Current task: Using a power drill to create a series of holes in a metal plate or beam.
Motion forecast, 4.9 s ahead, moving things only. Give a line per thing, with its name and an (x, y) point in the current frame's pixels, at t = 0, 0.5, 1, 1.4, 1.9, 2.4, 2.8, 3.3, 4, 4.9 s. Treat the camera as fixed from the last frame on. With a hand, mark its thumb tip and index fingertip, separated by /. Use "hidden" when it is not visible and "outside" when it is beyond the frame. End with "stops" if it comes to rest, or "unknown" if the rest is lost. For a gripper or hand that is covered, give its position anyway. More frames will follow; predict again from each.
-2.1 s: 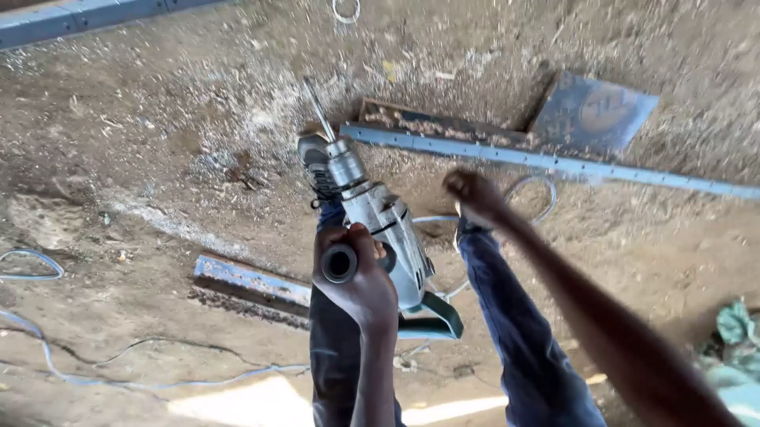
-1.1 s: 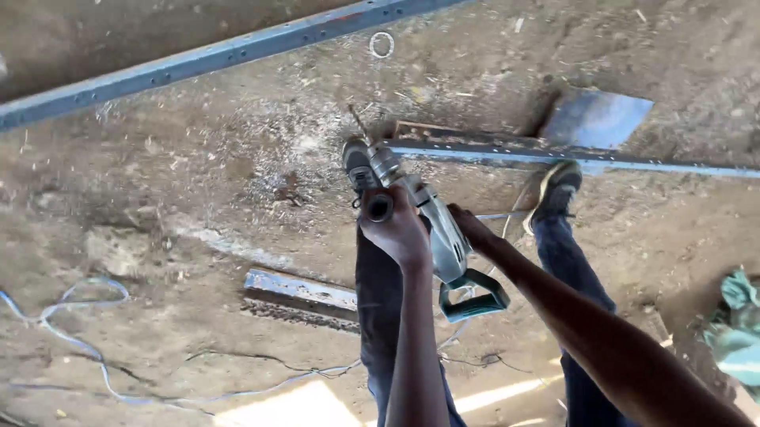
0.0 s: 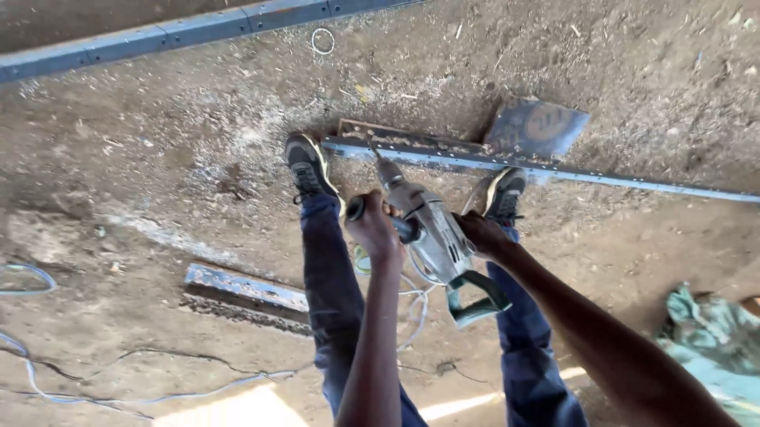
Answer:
grey and green power drill: (432, 235) (431, 234) (436, 233) (431, 226) (435, 217) (434, 217) (432, 222) (438, 226) (440, 230) (446, 236)
left hand: (380, 196)/(377, 208) (381, 196)/(379, 205) (380, 197)/(376, 208) (375, 194)/(373, 206) (382, 188)/(380, 198) (380, 189)/(377, 200) (372, 192)/(371, 205) (379, 193)/(376, 205) (385, 189)/(384, 201) (405, 186)/(402, 196)
right hand: (465, 240)/(448, 214) (461, 240)/(449, 216) (471, 235)/(455, 213) (473, 229)/(452, 209) (471, 229)/(454, 207) (463, 225)/(452, 209) (471, 228)/(455, 206) (473, 231)/(457, 208) (471, 237)/(460, 218) (477, 251)/(464, 227)

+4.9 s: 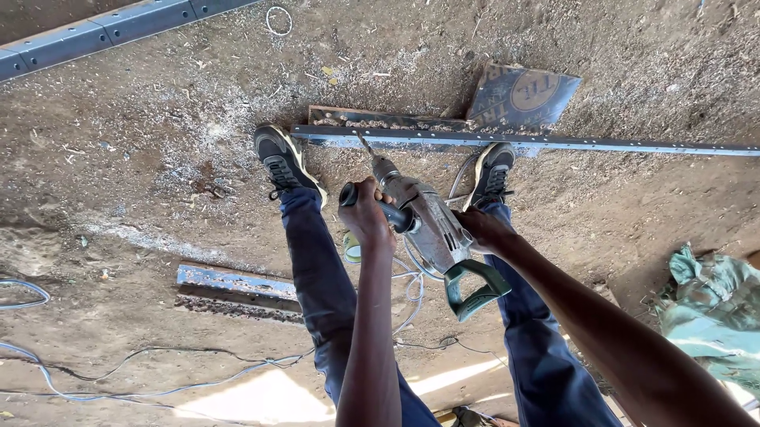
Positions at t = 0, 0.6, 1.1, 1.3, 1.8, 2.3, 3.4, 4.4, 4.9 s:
grey and green power drill: (427, 225) (434, 237) (466, 235) (485, 229) (495, 215) (498, 211) (479, 213) (471, 206) (466, 205)
left hand: (375, 181)/(372, 193) (377, 183)/(375, 193) (401, 188)/(397, 199) (422, 184)/(419, 194) (434, 175)/(427, 182) (431, 177)/(425, 183) (405, 194)/(405, 200) (399, 184)/(402, 198) (390, 194)/(399, 198)
right hand: (465, 234)/(450, 211) (463, 253)/(453, 234) (509, 249)/(496, 238) (526, 244)/(514, 229) (527, 226)/(519, 206) (536, 220)/(522, 199) (535, 213)/(517, 191) (528, 214)/(512, 184) (523, 220)/(514, 200)

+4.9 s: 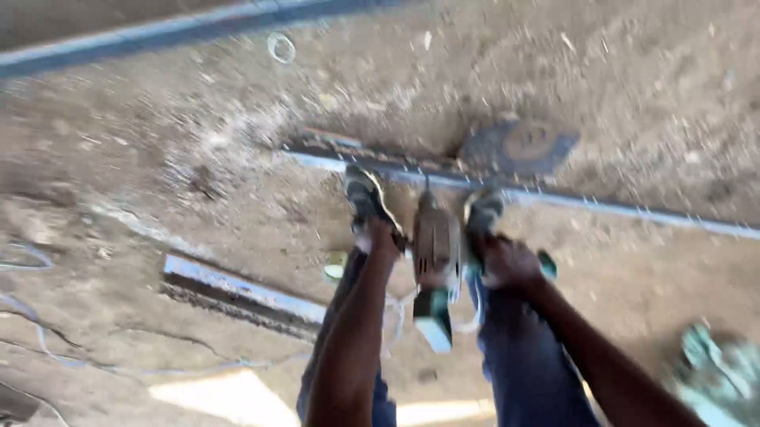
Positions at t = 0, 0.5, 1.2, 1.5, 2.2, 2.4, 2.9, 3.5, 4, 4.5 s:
grey and green power drill: (436, 247) (441, 251) (454, 244) (454, 244) (459, 248) (457, 245) (453, 242) (477, 222) (456, 263) (431, 250)
left hand: (366, 222)/(374, 228) (402, 255)/(395, 253) (382, 224)/(391, 229) (381, 222)/(385, 229) (388, 224)/(388, 232) (389, 225)/(385, 230) (384, 220)/(389, 227) (392, 218)/(385, 221) (385, 236)/(382, 244) (354, 226)/(361, 228)
right hand: (488, 274)/(483, 251) (481, 289)/(481, 256) (494, 275)/(486, 243) (499, 275)/(489, 240) (500, 268)/(485, 226) (502, 266)/(484, 226) (500, 270)/(493, 234) (507, 234)/(506, 216) (514, 289)/(492, 245) (493, 255)/(464, 229)

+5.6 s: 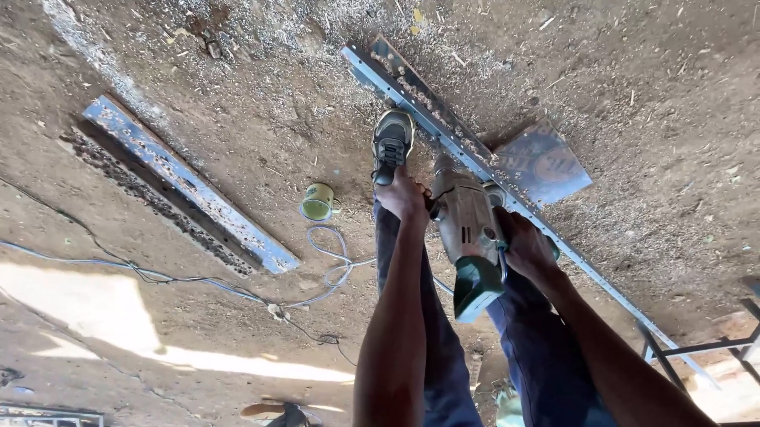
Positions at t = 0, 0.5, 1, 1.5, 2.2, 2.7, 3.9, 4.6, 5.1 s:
grey and green power drill: (465, 223) (463, 224) (472, 218) (460, 218) (453, 214) (461, 216) (461, 208) stops
left hand: (398, 169)/(401, 175) (398, 175)/(403, 181) (400, 174)/(399, 174) (394, 178)/(389, 183) (391, 175)/(389, 176) (390, 182)/(384, 187) (386, 175)/(384, 179) (410, 185)/(393, 185) (393, 170)/(389, 175)
right hand: (507, 243)/(493, 215) (508, 243)/(494, 214) (506, 240)/(494, 215) (510, 242)/(496, 214) (501, 247)/(491, 207) (505, 245)/(494, 205) (500, 248)/(490, 208) (498, 254)/(492, 201) (494, 253)/(493, 205)

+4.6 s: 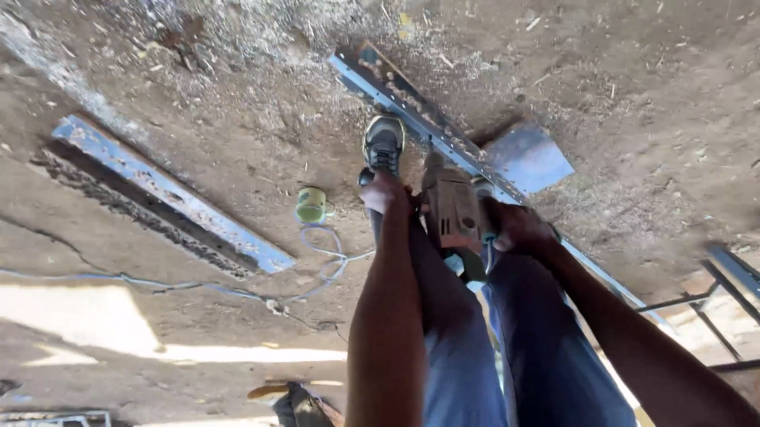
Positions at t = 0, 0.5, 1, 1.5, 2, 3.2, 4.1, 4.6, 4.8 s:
grey and green power drill: (454, 213) (454, 216) (461, 214) (466, 216) (461, 214) (461, 212) (452, 215) (451, 206) (466, 249)
left hand: (404, 188)/(387, 188) (387, 177)/(383, 182) (390, 180)/(385, 181) (398, 170)/(393, 175) (391, 178)/(386, 176) (393, 172)/(386, 178) (389, 180)/(387, 183) (386, 179)/(388, 182) (398, 194)/(394, 190)
right hand: (494, 260)/(485, 204) (490, 258)/(487, 209) (501, 246)/(490, 208) (504, 246)/(493, 207) (503, 244)/(489, 207) (498, 249)/(489, 211) (492, 244)/(485, 211) (486, 246)/(486, 208) (495, 278)/(495, 233)

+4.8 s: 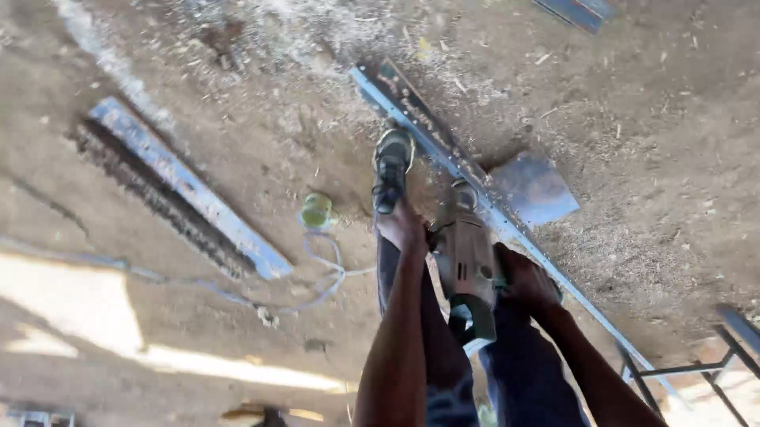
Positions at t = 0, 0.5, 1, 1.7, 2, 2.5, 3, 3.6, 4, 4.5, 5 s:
grey and green power drill: (464, 255) (454, 219) (440, 205) (438, 203) (437, 190) (438, 190) (438, 190) (433, 188) (431, 191) (438, 196) (433, 190)
left hand: (400, 194)/(397, 191) (390, 159)/(387, 161) (379, 152)/(381, 154) (358, 137)/(360, 141) (364, 147)/(362, 155) (369, 137)/(370, 142) (371, 151)/(368, 158) (368, 148)/(364, 152) (367, 144)/(366, 147) (376, 146)/(373, 155) (367, 142)/(370, 146)
right hand: (491, 286)/(495, 242) (494, 242)/(478, 204) (482, 223)/(463, 202) (484, 227)/(474, 202) (473, 218)/(465, 192) (468, 229)/(471, 188) (468, 228)/(471, 184) (461, 238)/(464, 183) (460, 235)/(462, 187) (466, 235)/(465, 186) (453, 234)/(462, 187)

